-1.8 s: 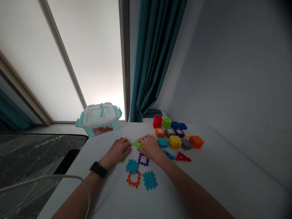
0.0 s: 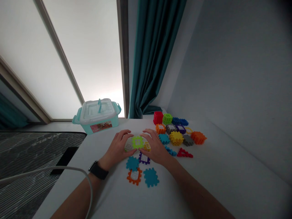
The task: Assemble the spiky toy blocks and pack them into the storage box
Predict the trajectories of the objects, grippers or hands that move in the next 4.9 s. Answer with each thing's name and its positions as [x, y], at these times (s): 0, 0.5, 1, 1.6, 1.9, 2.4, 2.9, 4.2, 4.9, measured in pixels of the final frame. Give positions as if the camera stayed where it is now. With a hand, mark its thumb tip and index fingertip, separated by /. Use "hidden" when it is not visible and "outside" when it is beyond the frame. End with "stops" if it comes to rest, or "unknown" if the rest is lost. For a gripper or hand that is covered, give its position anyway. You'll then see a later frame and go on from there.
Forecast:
left hand: [134, 149]/[134, 137] [134, 148]/[134, 139] [134, 147]/[133, 140] [129, 141]/[132, 138] [129, 144]/[134, 142] [128, 141]/[132, 139] [132, 144]/[132, 140] [130, 140]/[131, 141] [137, 147]/[136, 150]
right hand: [140, 148]/[139, 136] [140, 149]/[139, 137] [140, 148]/[141, 137] [141, 146]/[140, 136] [143, 150]/[136, 139] [141, 151]/[138, 140] [138, 147]/[142, 138] [142, 145]/[139, 143] [145, 137]/[146, 141]

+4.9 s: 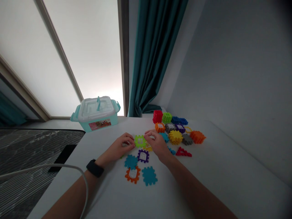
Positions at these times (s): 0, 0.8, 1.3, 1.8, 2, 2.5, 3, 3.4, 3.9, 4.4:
lime green spiky window tile: [141, 141] [136, 141] [136, 140] [138, 140] [141, 139] [152, 130] [167, 128] [173, 121] [170, 114] [168, 114]
left hand: [136, 145]/[134, 149] [132, 142]/[133, 144] [132, 146]/[132, 138] [133, 146]/[133, 135] [136, 145]/[135, 134] [143, 133]/[145, 131] [153, 134]/[151, 136] stops
right hand: [144, 135]/[145, 139] [142, 143]/[140, 144] [138, 147]/[138, 140] [139, 146]/[138, 136] [141, 144]/[140, 134] [152, 136]/[152, 127] [167, 133]/[167, 127] [173, 125]/[173, 121] [171, 116]/[170, 113] [169, 116]/[167, 112]

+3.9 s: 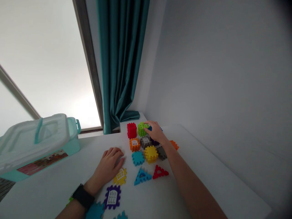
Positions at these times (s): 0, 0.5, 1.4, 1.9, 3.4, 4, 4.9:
left hand: [123, 159]/[124, 158] [123, 159]/[124, 157] [123, 160]/[124, 157] [123, 160]/[124, 158] [81, 184]/[88, 178] [84, 186]/[86, 182] [84, 186]/[88, 181]
right hand: [145, 128]/[143, 124] [143, 128]/[141, 123] [144, 130]/[142, 124] [143, 134]/[141, 130] [120, 171]/[114, 174] [117, 171]/[111, 169] [121, 186]/[116, 176]

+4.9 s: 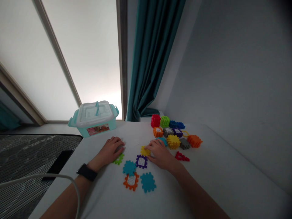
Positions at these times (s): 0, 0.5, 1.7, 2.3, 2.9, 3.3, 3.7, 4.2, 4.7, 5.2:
yellow spiky window tile: [146, 150] [142, 148] [136, 149] [136, 148] [137, 155] [137, 155] [134, 149] [135, 153] [139, 150] [139, 148]
left hand: [123, 149]/[124, 148] [133, 157]/[134, 144] [131, 156]/[132, 145] [133, 156]/[132, 146] [131, 158]/[137, 147] [133, 162]/[133, 151] [133, 156]/[130, 146] [134, 156]/[133, 154] [135, 152]/[133, 158] [133, 149]/[135, 153]
right hand: [148, 157]/[144, 150] [147, 154]/[141, 146] [140, 157]/[138, 143] [140, 155]/[139, 144] [144, 158]/[137, 148] [143, 155]/[138, 149] [142, 155]/[138, 151] [142, 155]/[140, 154] [143, 145]/[144, 149] [146, 147]/[145, 148]

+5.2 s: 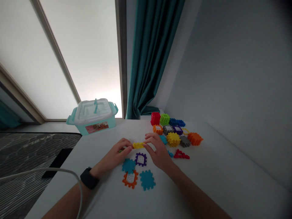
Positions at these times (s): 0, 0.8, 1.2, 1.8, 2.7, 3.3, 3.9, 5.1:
yellow spiky window tile: [138, 145] [135, 145] [136, 145] [143, 142] [177, 133] [177, 136] [176, 136] hidden
left hand: [132, 147]/[134, 151] [133, 152]/[132, 142] [135, 154]/[134, 143] [137, 149]/[137, 140] [156, 149]/[154, 149] [156, 151]/[154, 151] [156, 151]/[154, 151] [143, 151]/[144, 149]
right hand: [145, 144]/[144, 146] [139, 153]/[138, 145] [139, 153]/[138, 145] [144, 148]/[144, 141] [179, 138]/[177, 133] [179, 140]/[177, 135] [178, 140]/[176, 135] [167, 144]/[163, 140]

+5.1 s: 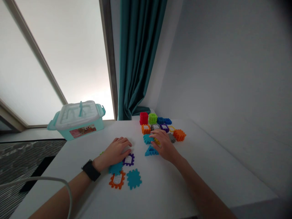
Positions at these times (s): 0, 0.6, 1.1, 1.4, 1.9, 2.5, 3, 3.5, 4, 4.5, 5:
purple spiky window tile: [129, 159] [128, 158] [128, 152] [129, 151] [130, 151] [130, 151] [130, 151] [135, 151] [134, 152] [133, 149] [131, 152]
left hand: [130, 151]/[131, 149] [125, 166]/[126, 155] [126, 158]/[125, 149] [126, 157]/[126, 148] [124, 158]/[126, 146] [122, 155]/[126, 147] [122, 156]/[126, 149] [128, 160]/[129, 144] [128, 158]/[130, 149] [127, 156]/[129, 150] [127, 156]/[129, 155]
right hand: [152, 142]/[149, 138] [133, 155]/[129, 153] [134, 158]/[130, 150] [134, 157]/[131, 151] [136, 156]/[133, 150] [138, 157]/[134, 146] [138, 156]/[134, 153] [142, 147]/[142, 149] [141, 147]/[142, 151] [140, 148]/[138, 149] [138, 153]/[134, 154]

